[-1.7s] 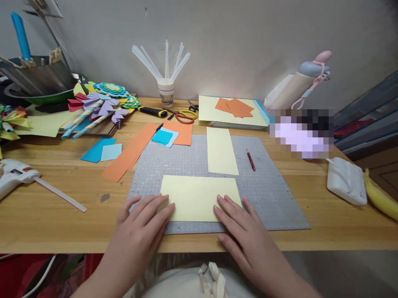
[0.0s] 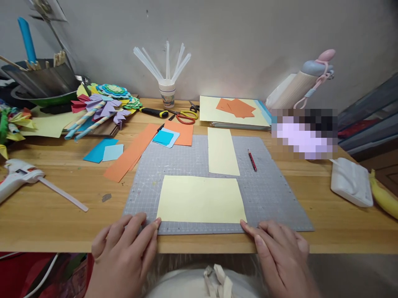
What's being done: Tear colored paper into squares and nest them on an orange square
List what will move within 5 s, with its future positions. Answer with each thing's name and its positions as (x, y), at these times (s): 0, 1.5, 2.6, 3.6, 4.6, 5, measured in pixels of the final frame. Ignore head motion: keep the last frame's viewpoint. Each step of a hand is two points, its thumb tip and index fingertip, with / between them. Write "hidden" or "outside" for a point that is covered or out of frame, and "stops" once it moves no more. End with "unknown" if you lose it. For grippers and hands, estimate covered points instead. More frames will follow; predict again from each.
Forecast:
pale yellow paper sheet: (201, 199) (203, 203) (209, 202) (201, 195) (203, 191) (202, 191)
left hand: (149, 237)/(156, 224) (189, 221)/(192, 201) (170, 212)/(186, 200) (158, 211)/(159, 216) (186, 216)/(196, 205) (187, 216)/(197, 204)
right hand: (259, 241)/(243, 225) (217, 196)/(213, 185) (213, 272)/(196, 246) (244, 211)/(241, 216) (197, 240)/(195, 215) (229, 235)/(223, 216)

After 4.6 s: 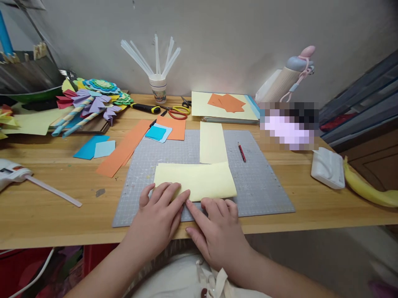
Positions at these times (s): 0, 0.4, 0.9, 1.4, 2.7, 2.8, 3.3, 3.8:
pale yellow paper sheet: (195, 182) (194, 182) (192, 180) (193, 183) (199, 185) (208, 196) (216, 230) (191, 186)
left hand: (179, 206)/(189, 195) (180, 205)/(190, 194) (214, 217)/(217, 201) (170, 214)/(173, 206) (171, 191)/(173, 199) (172, 200)/(181, 214) (177, 211)/(190, 224) (175, 166)/(182, 165)
right hand: (190, 226)/(188, 204) (219, 219)/(214, 203) (239, 216)/(233, 203) (239, 216)/(233, 204) (245, 189)/(238, 182) (249, 178)/(238, 172) (205, 172)/(195, 170) (208, 159)/(205, 156)

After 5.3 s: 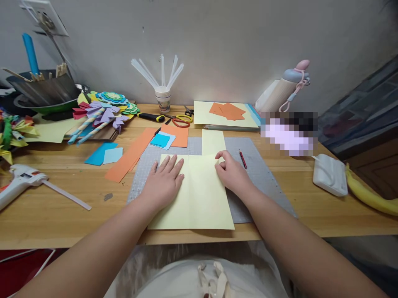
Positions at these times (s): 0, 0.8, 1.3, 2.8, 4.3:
pale yellow paper sheet: (193, 192) (194, 181) hidden (173, 180) (173, 181)
wide pale yellow paper offcut: hidden hidden (210, 185) (243, 166) hidden
right hand: (219, 167)/(216, 162) (217, 165)/(220, 162) (221, 171)/(221, 166) (264, 184)/(260, 173) unknown

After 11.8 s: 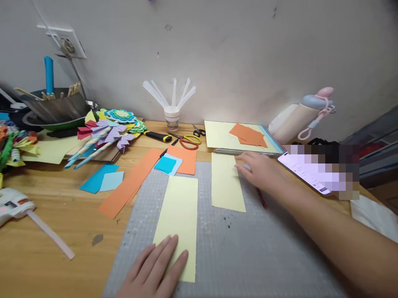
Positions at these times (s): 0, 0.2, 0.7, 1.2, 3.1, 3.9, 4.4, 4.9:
pale yellow paper sheet: hidden (179, 221) (178, 229) (178, 230) (129, 261) (183, 223) (188, 223) (190, 220)
short red pencil: (262, 198) (262, 198) (262, 198) (262, 198) (265, 180) (262, 185) stops
right hand: (237, 165)/(236, 161) (225, 206)/(220, 203) (167, 247)/(155, 221) (202, 181)/(198, 169) (257, 175)/(250, 169) (197, 251)/(181, 241) (200, 244)/(185, 240) (202, 257)/(186, 251)

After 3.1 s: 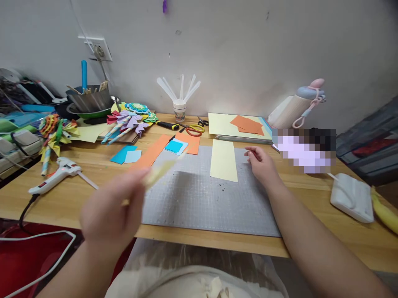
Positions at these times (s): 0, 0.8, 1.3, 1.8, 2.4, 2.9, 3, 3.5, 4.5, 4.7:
pale yellow paper sheet: (155, 175) (186, 182) (190, 183) stops
left hand: (147, 186)/(150, 172) (191, 172)/(187, 173) (192, 173)/(191, 172) (186, 173)/(190, 171) (186, 173)/(190, 170) (183, 174)/(188, 170) stops
right hand: (247, 152)/(244, 150) (196, 196)/(185, 191) (198, 194)/(188, 193) (199, 203)/(188, 200) (200, 206)/(187, 203) (202, 203)/(186, 204) stops

